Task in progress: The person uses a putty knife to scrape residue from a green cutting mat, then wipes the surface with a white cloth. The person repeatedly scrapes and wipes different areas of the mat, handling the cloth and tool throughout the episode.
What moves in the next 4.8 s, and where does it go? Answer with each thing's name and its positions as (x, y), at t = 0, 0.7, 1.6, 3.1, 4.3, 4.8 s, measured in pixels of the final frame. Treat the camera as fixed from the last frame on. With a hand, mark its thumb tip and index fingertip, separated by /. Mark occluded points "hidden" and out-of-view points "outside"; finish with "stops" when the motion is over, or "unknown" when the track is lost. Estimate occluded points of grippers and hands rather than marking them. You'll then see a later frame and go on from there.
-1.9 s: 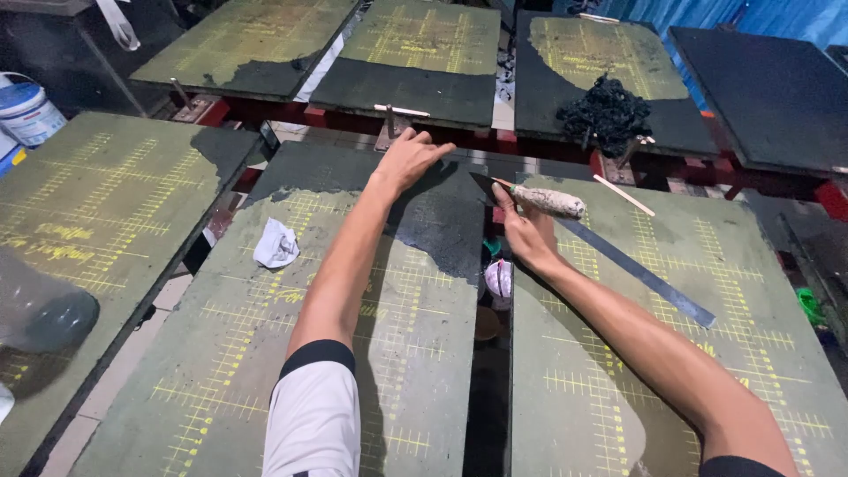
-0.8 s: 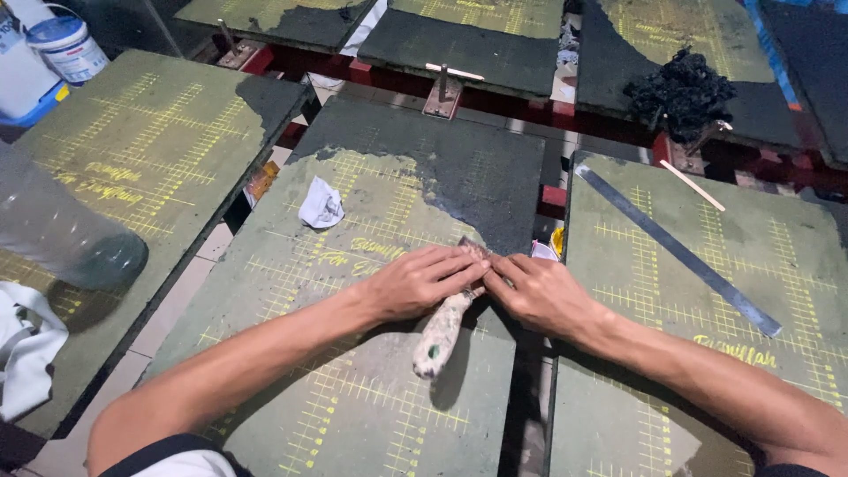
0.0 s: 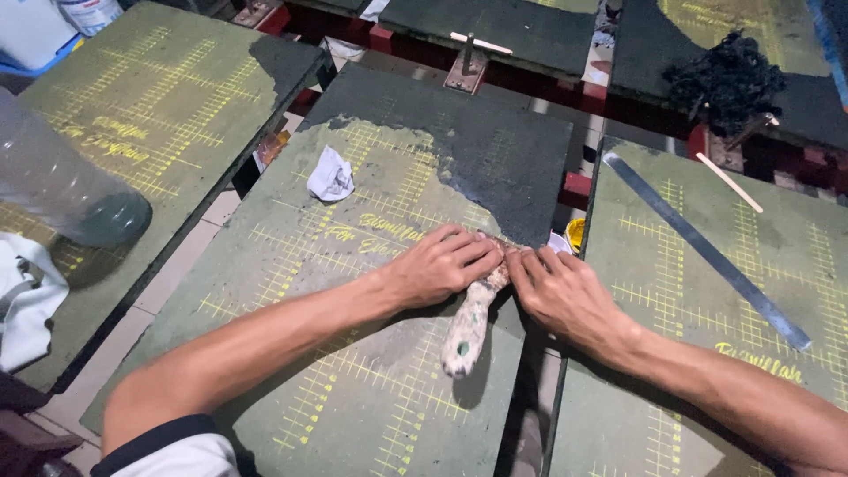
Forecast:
putty knife with paint-stained handle: (480, 297) (477, 286) (472, 276) (462, 231) (448, 223) (496, 164)
left hand: (491, 270)/(495, 255) (494, 261)/(496, 251) (489, 249)/(493, 245) (458, 196)/(467, 193) (458, 206)/(466, 197) (481, 202)/(478, 210)
right hand: (522, 277)/(515, 260) (521, 273)/(518, 261) (518, 262)/(518, 258) (498, 215)/(494, 202) (494, 208)/(489, 203) (489, 213)/(488, 214)

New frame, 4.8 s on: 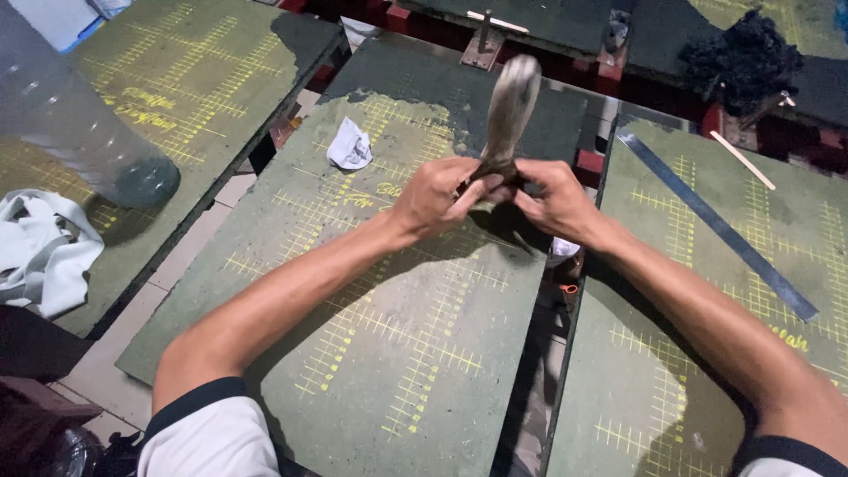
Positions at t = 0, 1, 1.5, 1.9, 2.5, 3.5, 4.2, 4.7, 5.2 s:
putty knife with paint-stained handle: (501, 143) (484, 170) stops
left hand: (485, 181)/(482, 190) (489, 216)/(482, 211) (495, 220)/(484, 215) (494, 217)/(485, 215) (492, 220)/(481, 217) stops
right hand: (492, 192)/(491, 193) (494, 237)/(511, 214) (498, 237)/(514, 218) stops

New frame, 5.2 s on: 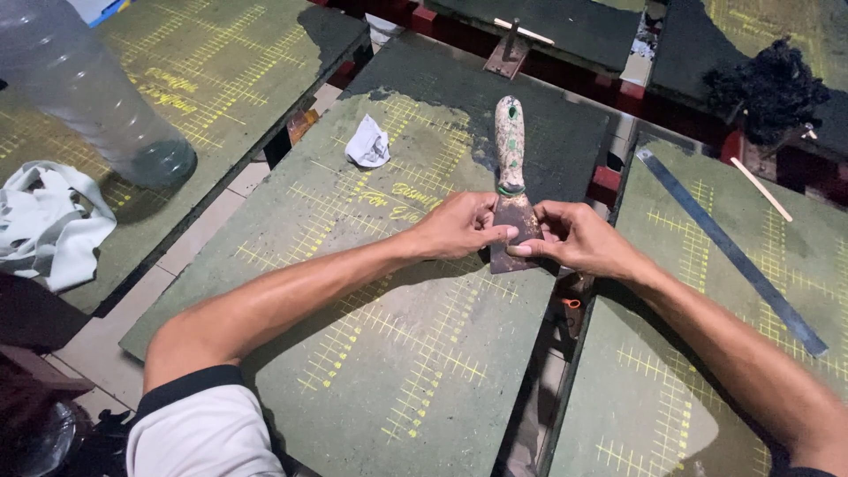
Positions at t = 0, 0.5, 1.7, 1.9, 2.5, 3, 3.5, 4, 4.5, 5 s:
putty knife with paint-stained handle: (510, 187) (485, 155) (484, 155) (483, 156) (486, 155) (485, 155) (483, 154) (484, 153) (482, 147) (406, 132)
left hand: (514, 234)/(496, 231) (494, 189)/(485, 191) (483, 183)/(478, 187) (480, 185)/(476, 188) (487, 185)/(480, 189) (486, 184)/(476, 190) (486, 180)/(477, 187) (490, 183)/(483, 190) (484, 175)/(475, 182) (401, 157)/(402, 167)
right hand: (514, 254)/(530, 238) (532, 251)/(537, 249) (554, 256)/(546, 271) (550, 253)/(554, 270) (553, 275)/(569, 269) (558, 270)/(558, 280) (583, 254)/(565, 271) (535, 269)/(544, 260) (510, 249)/(529, 266) (481, 220)/(483, 226)

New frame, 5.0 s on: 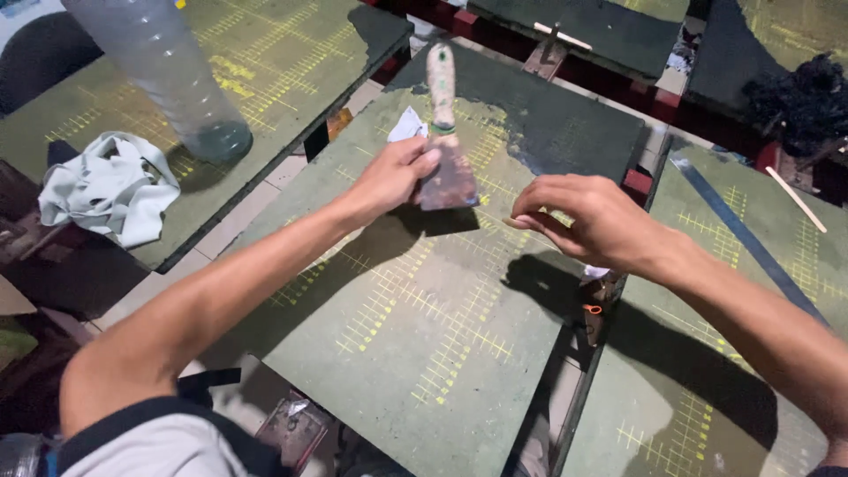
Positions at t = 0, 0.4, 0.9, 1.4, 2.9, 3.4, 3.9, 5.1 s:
putty knife with paint-stained handle: (444, 133) (389, 139) (452, 168) (447, 179) (486, 146) (547, 135) (513, 205) (511, 202)
small white cloth scrap: (407, 127) (407, 127) (407, 127) (407, 127) (416, 111) (422, 109) (460, 129) (458, 118)
left hand: (438, 155)/(438, 166) (376, 162)/(385, 173) (440, 188)/(442, 192) (436, 191)/(428, 209) (411, 125)/(426, 103) (426, 113)/(426, 108) (454, 130)/(465, 130) (458, 128)/(448, 127)
right hand: (515, 220)/(517, 225) (525, 186)/(521, 178) (540, 110)/(545, 133) (645, 82)/(652, 120) (480, 187)/(489, 163) (498, 137)/(502, 126) (494, 181)/(489, 177) (491, 181)/(482, 177)

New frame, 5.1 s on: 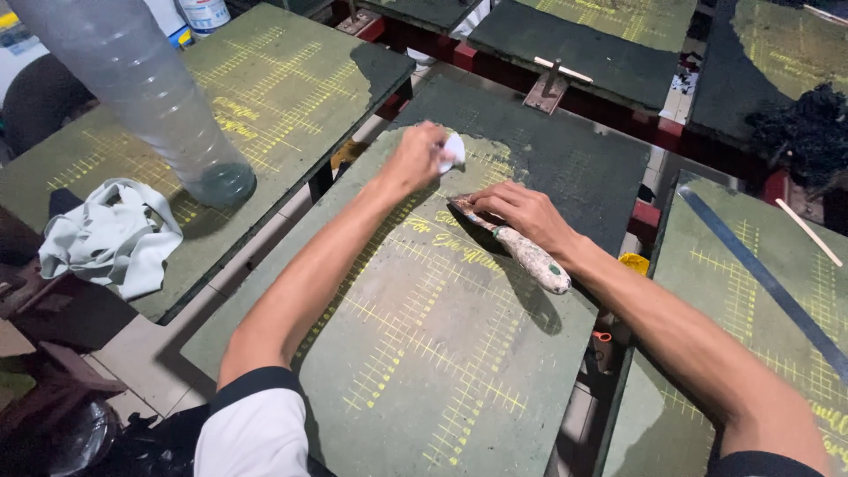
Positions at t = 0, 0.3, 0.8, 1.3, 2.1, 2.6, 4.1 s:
putty knife with paint-stained handle: (506, 236) (501, 240) (491, 245) (491, 245) (491, 245) (491, 245) (503, 282)
small white cloth scrap: (452, 151) (447, 152) (456, 156) (477, 159) (492, 154) (491, 148) (464, 168)
left hand: (452, 159)/(442, 158) (444, 136)/(451, 148) (464, 143)/(461, 137) (470, 144)/(463, 110) (500, 152)/(492, 106) (488, 138)/(481, 108) (501, 293)/(513, 245)
right hand: (485, 216)/(477, 210) (485, 232)/(473, 216) (502, 209)/(482, 205) (498, 165)/(489, 165) (514, 159)/(508, 149) (501, 161)/(496, 155) (458, 185)/(454, 181)

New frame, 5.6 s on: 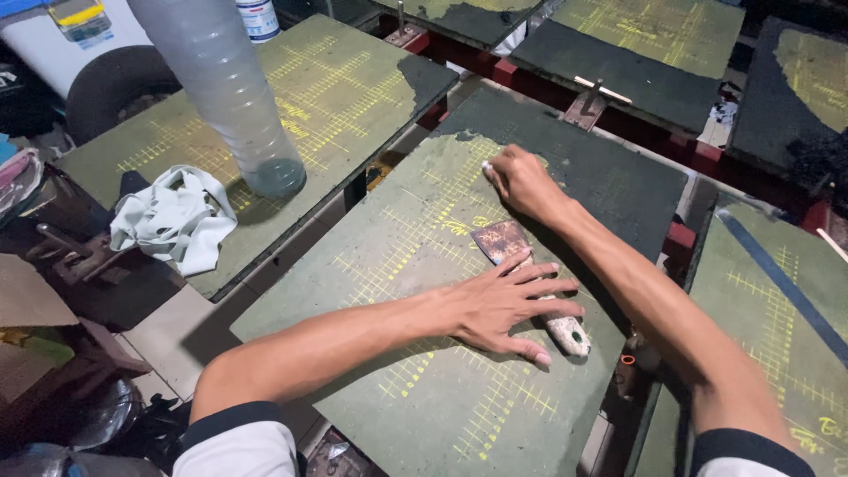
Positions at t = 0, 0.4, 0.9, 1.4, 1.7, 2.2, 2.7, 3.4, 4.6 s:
small white cloth scrap: (488, 167) (487, 173) (491, 167) (492, 165) (489, 168) (491, 165) (483, 174) (482, 182) (457, 146)
left hand: (548, 366)/(584, 312) (547, 366)/(583, 312) (547, 368)/(581, 312) (547, 368)/(583, 312) (547, 368)/(581, 313) (548, 369)/(581, 314) (547, 367)/(581, 313) (555, 338)/(584, 287) (449, 144)/(444, 138)

